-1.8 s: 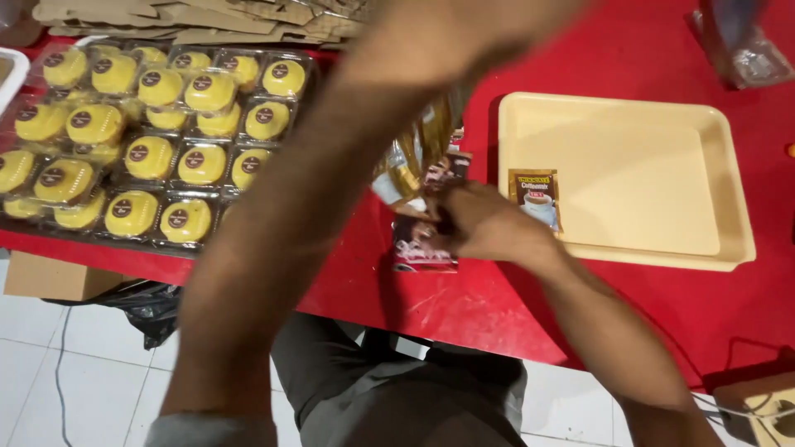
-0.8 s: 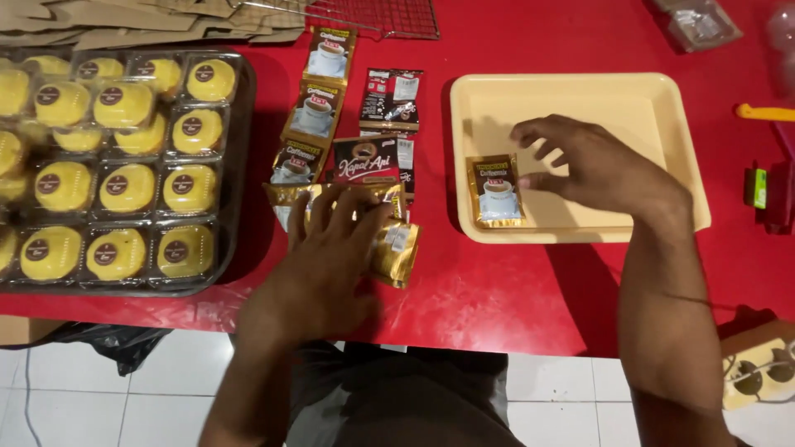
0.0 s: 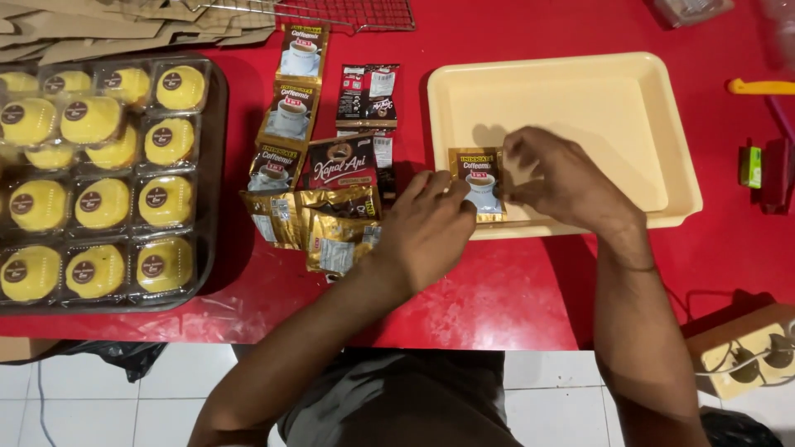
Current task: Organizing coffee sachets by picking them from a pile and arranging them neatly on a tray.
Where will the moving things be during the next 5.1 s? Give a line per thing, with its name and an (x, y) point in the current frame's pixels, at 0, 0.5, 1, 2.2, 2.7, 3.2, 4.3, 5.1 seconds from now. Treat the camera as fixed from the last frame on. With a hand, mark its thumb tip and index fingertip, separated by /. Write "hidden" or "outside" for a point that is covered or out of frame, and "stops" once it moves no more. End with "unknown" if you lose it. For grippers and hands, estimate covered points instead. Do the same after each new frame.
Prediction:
gold Coffeemix sachet: (477, 184) (477, 181) (478, 182) (435, 198) stops
strip of gold Coffeemix sachets: (278, 207) (278, 207) (278, 207) (262, 224) (261, 233) (269, 262) (243, 264) (216, 230)
gold Coffeemix sachet: hidden hidden hidden hidden hidden (465, 169) (394, 309) (427, 273)
left hand: (455, 229)/(456, 221) (457, 238)/(457, 226) (452, 243)/(457, 228) (310, 273)/(267, 209) (340, 243)/(323, 183) (389, 333)/(419, 306) (356, 325)/(328, 337) (394, 271)/(341, 268)
right hand: (513, 205)/(505, 162) (485, 214)/(473, 157) (484, 217)/(474, 161) (371, 318)/(319, 189) (452, 275)/(425, 152) (454, 204)/(460, 154) (364, 320)/(382, 320) (407, 254)/(419, 260)

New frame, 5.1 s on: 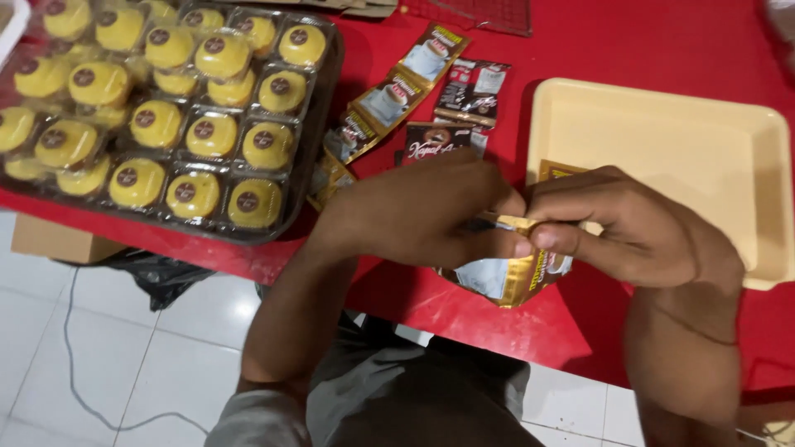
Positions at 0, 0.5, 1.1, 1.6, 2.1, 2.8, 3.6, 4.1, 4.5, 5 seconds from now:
strip of gold Coffeemix sachets: (333, 180) (347, 146) (362, 127) (369, 118) (370, 112) (370, 113) (368, 113) (367, 115) (366, 119) (361, 132)
gold Coffeemix sachet: (549, 263) (568, 181) (589, 168) hidden hidden hidden hidden hidden hidden (596, 194)
left hand: (538, 250)/(470, 238) (563, 159)/(518, 163) (584, 149)/(529, 167) (598, 147)/(545, 183) (603, 154)/(544, 182) (603, 151)/(551, 181) (603, 147)/(555, 182) (603, 142)/(555, 173) (603, 143)/(554, 172) (590, 193)/(544, 181)
right hand: (541, 240)/(535, 250) (551, 146)/(557, 166) (573, 144)/(582, 171) (588, 152)/(582, 185) (599, 160)/(590, 186) (600, 155)/(592, 187) (599, 150)/(593, 180) (603, 147)/(595, 178) (600, 144)/(593, 177) (565, 202)/(571, 205)

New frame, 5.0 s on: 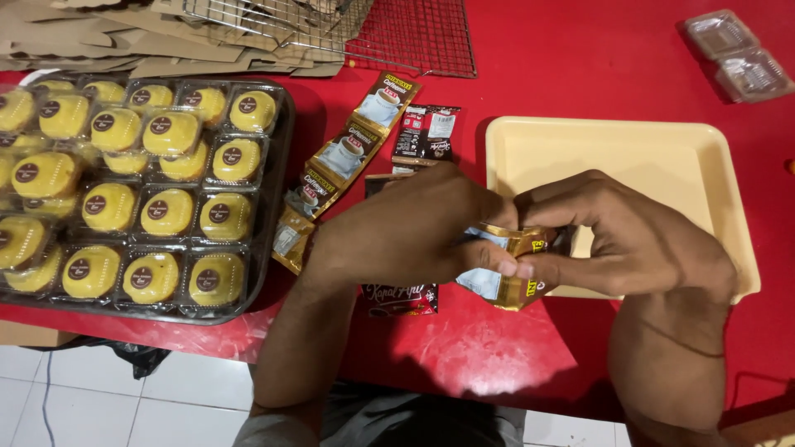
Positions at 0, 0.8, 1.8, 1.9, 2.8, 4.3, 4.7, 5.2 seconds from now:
left hand: (528, 269)/(489, 248) (507, 274)/(499, 237) (512, 274)/(478, 263) (514, 274)/(479, 264) (517, 263)/(469, 249) (486, 279)/(480, 256) (491, 272)/(491, 256) (486, 272)/(483, 259)
right hand: (511, 271)/(519, 268) (511, 265)/(513, 267) (520, 269)/(523, 274) (519, 270)/(524, 274) (514, 257)/(512, 263) (497, 286)/(536, 284) (505, 284)/(527, 287) (507, 281)/(506, 283)

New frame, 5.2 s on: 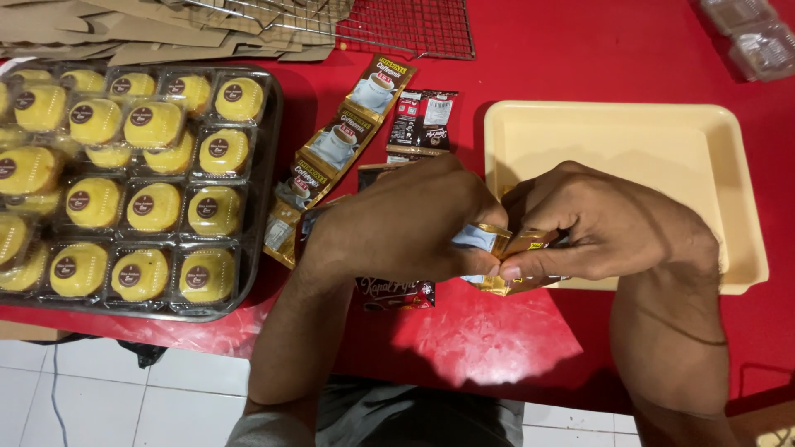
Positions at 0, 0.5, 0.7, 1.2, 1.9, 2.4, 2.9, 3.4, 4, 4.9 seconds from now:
gold Coffeemix sachet: (534, 253) (534, 253) (534, 251) (534, 246) (534, 241) (526, 234) (526, 229) (528, 225) (535, 221) (552, 146)
left hand: (483, 268)/(480, 254) (483, 267)/(482, 252) (484, 265)/(476, 255) (489, 265)/(483, 249) (491, 264)/(466, 252) (482, 285)/(484, 214) (480, 264)/(480, 225) (477, 257)/(484, 237) (470, 244)/(476, 237) (538, 175)/(517, 149)
right hand: (504, 279)/(503, 280) (504, 277)/(505, 276) (505, 279)/(501, 275) (502, 275)/(495, 271) (499, 282)/(502, 268) (497, 273)/(492, 254) (493, 260)/(492, 256) (496, 259)/(488, 253) (499, 251)/(489, 247) (561, 107)/(552, 116)

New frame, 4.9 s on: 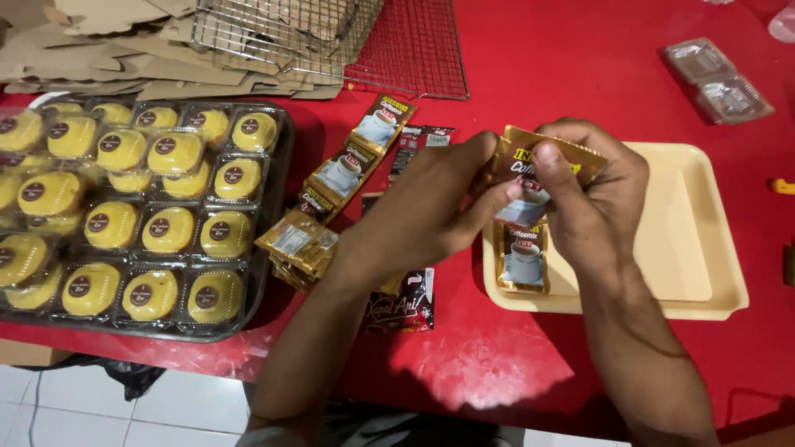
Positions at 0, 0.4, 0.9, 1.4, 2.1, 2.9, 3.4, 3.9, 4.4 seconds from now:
gold Coffeemix sachet: (538, 178) (546, 197) (558, 246) (536, 273) (537, 275) (503, 319) (556, 273) (505, 290) (555, 289)
left hand: (526, 202)/(508, 180) (538, 188)/(513, 198) (547, 227)/(528, 219) (511, 276)/(474, 285) (477, 306)/(453, 324) (526, 320)/(479, 326) (551, 341)/(540, 356) (530, 310)/(494, 270) (552, 320)/(515, 352)
right hand: (545, 145)/(538, 152) (556, 164)/(557, 160) (554, 203)/(550, 213) (543, 210)/(544, 226) (549, 211)/(563, 232) (484, 280)/(487, 281) (571, 205)/(584, 227) (496, 256)/(511, 275) (548, 230)/(561, 253)

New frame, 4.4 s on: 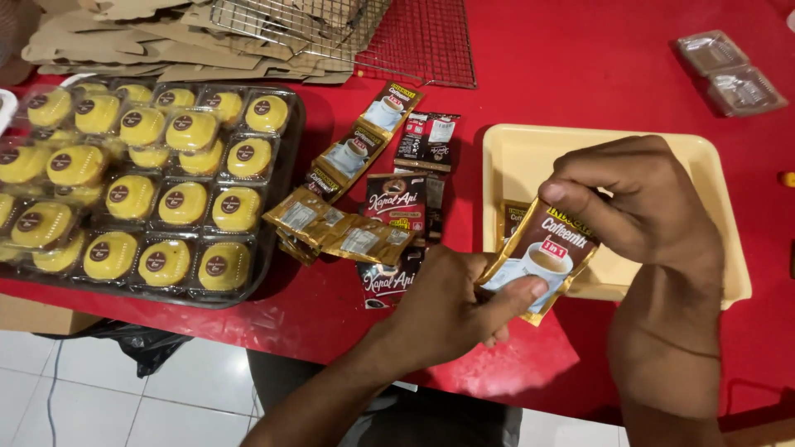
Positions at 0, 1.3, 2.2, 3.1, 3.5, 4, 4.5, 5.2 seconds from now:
gold Coffeemix sachet: (544, 255) (522, 259) (465, 228) (441, 207) (434, 223) (447, 227) (442, 235) (416, 234)
left hand: (540, 283)/(504, 316) (522, 277)/(524, 286) (459, 249)/(433, 289) (444, 217)/(442, 265) (403, 210)/(427, 245) (408, 195)/(430, 233) (410, 194)/(429, 227) (428, 202)/(440, 207)
right hand: (539, 196)/(553, 222) (515, 200)/(536, 224) (495, 240)/(492, 237) (439, 278)/(466, 268) (438, 246)/(471, 264) (459, 194)/(467, 249) (477, 186)/(465, 238) (410, 237)/(419, 259)

